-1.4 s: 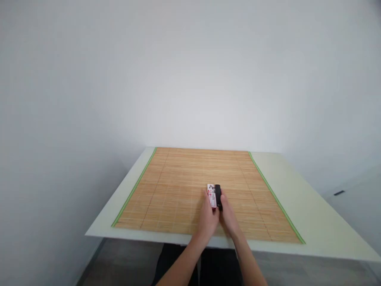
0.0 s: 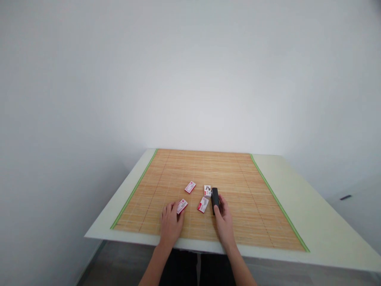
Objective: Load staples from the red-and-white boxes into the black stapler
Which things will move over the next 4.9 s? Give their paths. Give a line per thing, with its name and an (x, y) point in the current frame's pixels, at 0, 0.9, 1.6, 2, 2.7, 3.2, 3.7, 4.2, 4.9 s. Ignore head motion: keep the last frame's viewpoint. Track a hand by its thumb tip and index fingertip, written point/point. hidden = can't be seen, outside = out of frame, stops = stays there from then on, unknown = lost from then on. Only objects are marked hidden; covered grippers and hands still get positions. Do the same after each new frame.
black stapler: (215, 200) (217, 201) (207, 197) (219, 202) stops
red-and-white staple box: (203, 204) (206, 217) (206, 217) (206, 217) (209, 216) (212, 216) (211, 216) (210, 216) (206, 216)
left hand: (181, 211)/(181, 202) (207, 222)/(211, 210) (204, 216)/(205, 202) (206, 216)/(204, 203) (206, 223)/(206, 213) (209, 223)/(210, 213) (203, 221)/(205, 213) (203, 212)/(200, 201) (203, 214)/(201, 201)
right hand: (217, 206)/(220, 196) (221, 207)/(220, 199) (207, 198)/(207, 192) (238, 201)/(241, 199) (221, 212)/(219, 220) (222, 216)/(219, 224) (216, 222)/(213, 212) (212, 211)/(212, 200) (205, 199)/(204, 199)

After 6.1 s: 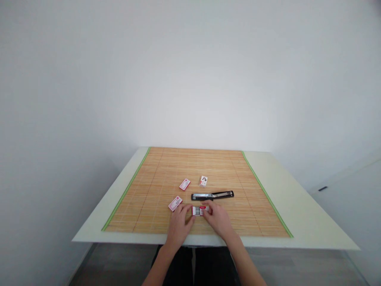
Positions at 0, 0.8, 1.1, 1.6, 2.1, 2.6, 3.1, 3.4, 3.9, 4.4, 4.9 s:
black stapler: (213, 195) (213, 195) (213, 195) (205, 194) (207, 196) (211, 199) (212, 200) (212, 200) (214, 199) (208, 202) (182, 196)
red-and-white staple box: (202, 211) (203, 210) (204, 210) (204, 210) (204, 210) (189, 201) (169, 193) (166, 194) (166, 194) (164, 193) (162, 193)
red-and-white staple box: (185, 184) (185, 184) (185, 184) (185, 184) (185, 184) (185, 183) (164, 183) (161, 182) stops
small white box with dark picture: (203, 181) (203, 181) (203, 181) (203, 181) (203, 181) (203, 181) (203, 181) (203, 181) (186, 184) (168, 184) (168, 184)
left hand: (192, 216)/(194, 206) (198, 216)/(196, 215) (198, 213)/(196, 203) (204, 213)/(199, 199) (207, 217)/(204, 201) (192, 204)/(192, 187) (171, 193)/(170, 185) (188, 187)/(190, 179) (188, 187)/(188, 180) (170, 188)/(171, 181) (164, 192)/(160, 182)
right hand: (206, 210)/(204, 206) (212, 214)/(208, 215) (228, 205)/(231, 199) (207, 194)/(207, 186) (209, 197)/(205, 190) (212, 201)/(212, 193) (215, 201)/(215, 194) (215, 201)/(215, 194) (215, 201)/(216, 195) (211, 213)/(209, 204) (182, 209)/(183, 198)

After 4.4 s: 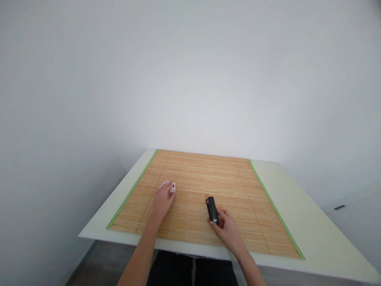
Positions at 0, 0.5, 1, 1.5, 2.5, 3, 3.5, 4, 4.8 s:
black stapler: (212, 210) (186, 201) (173, 198) stops
left hand: (174, 192)/(175, 185) (168, 195)/(165, 185) (166, 195)/(164, 185) (167, 196)/(166, 187) (200, 210)/(201, 197) stops
right hand: (214, 222)/(213, 212) (185, 215)/(187, 204) (172, 211)/(175, 198) (173, 211)/(175, 198) (206, 213)/(207, 200) stops

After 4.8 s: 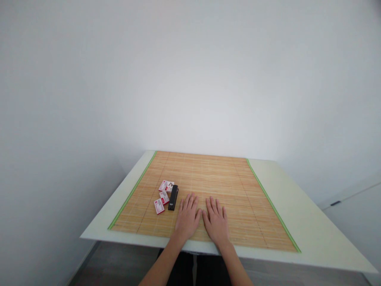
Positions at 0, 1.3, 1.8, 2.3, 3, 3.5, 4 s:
black stapler: (173, 198) (173, 198) (173, 198) (173, 198) (175, 195) (203, 194) (199, 192)
left hand: (200, 210)/(200, 198) (200, 210)/(200, 198) (200, 210)/(200, 198) (202, 211)/(202, 198) (206, 222)/(212, 209) (198, 209)/(201, 200) (198, 209)/(200, 199)
right hand: (205, 212)/(208, 200) (207, 214)/(209, 201) (206, 213)/(209, 201) (206, 213)/(208, 201) (174, 197)/(178, 191) (208, 197)/(204, 191) (197, 193)/(198, 189)

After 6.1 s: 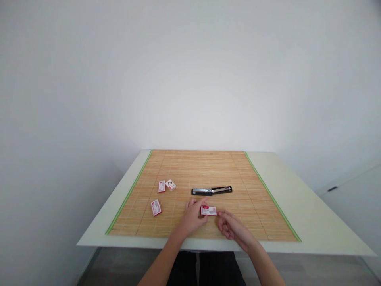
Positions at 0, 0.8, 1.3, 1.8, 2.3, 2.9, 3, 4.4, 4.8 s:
black stapler: (212, 191) (212, 191) (212, 191) (212, 191) (212, 191) (212, 191) (212, 191) (217, 201) (217, 201)
red-and-white staple box: (208, 211) (210, 209) (201, 210) (208, 210) (211, 210) stops
strip of staples: hidden hidden hidden (212, 207) (212, 209) (211, 209) (212, 209) (204, 201) hidden
left hand: (205, 216)/(209, 198) (200, 216)/(199, 208) (200, 215)/(199, 207) (200, 216)/(199, 207) (202, 216)/(202, 208) (195, 199)/(195, 191) (197, 196)/(195, 187) (203, 205)/(201, 200) (204, 205)/(201, 200)
right hand: (220, 212)/(216, 216) (220, 214)/(216, 205) (204, 209)/(203, 211) (216, 207)/(216, 209) (219, 216)/(214, 209) (213, 212)/(211, 208) (213, 212)/(211, 210) (212, 205)/(211, 204) (219, 200)/(218, 196)

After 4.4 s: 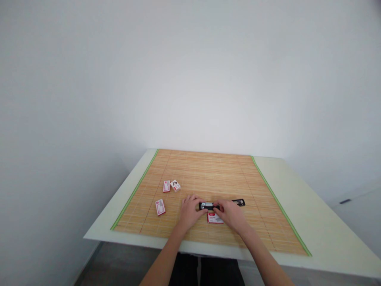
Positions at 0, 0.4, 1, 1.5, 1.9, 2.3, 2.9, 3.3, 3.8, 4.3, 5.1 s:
black stapler: (221, 205) (222, 205) (213, 202) (215, 202) (227, 206) (227, 205) (215, 207) stops
red-and-white staple box: (215, 218) (215, 218) (215, 218) (215, 218) (216, 217) (210, 218) (208, 213) (208, 213) (208, 213) (208, 213) hidden
red-and-white staple box: (160, 207) (160, 207) (160, 207) (160, 207) (160, 207) (160, 207) (160, 207) (160, 207) (161, 207) (177, 205) (209, 211)
left hand: (208, 208)/(206, 203) (208, 208)/(206, 203) (208, 209)/(206, 203) (205, 206)/(205, 195) (212, 226)/(217, 206) (215, 230)/(214, 212) (212, 224)/(210, 210) (212, 224)/(211, 207) (163, 212)/(159, 197) (178, 211)/(177, 197) (205, 212)/(204, 197)
right hand: (216, 209)/(215, 207) (224, 204)/(223, 200) (215, 201)/(215, 196) (218, 205)/(212, 198) (226, 207)/(227, 204) (226, 206)/(227, 205) (219, 210)/(215, 207) stops

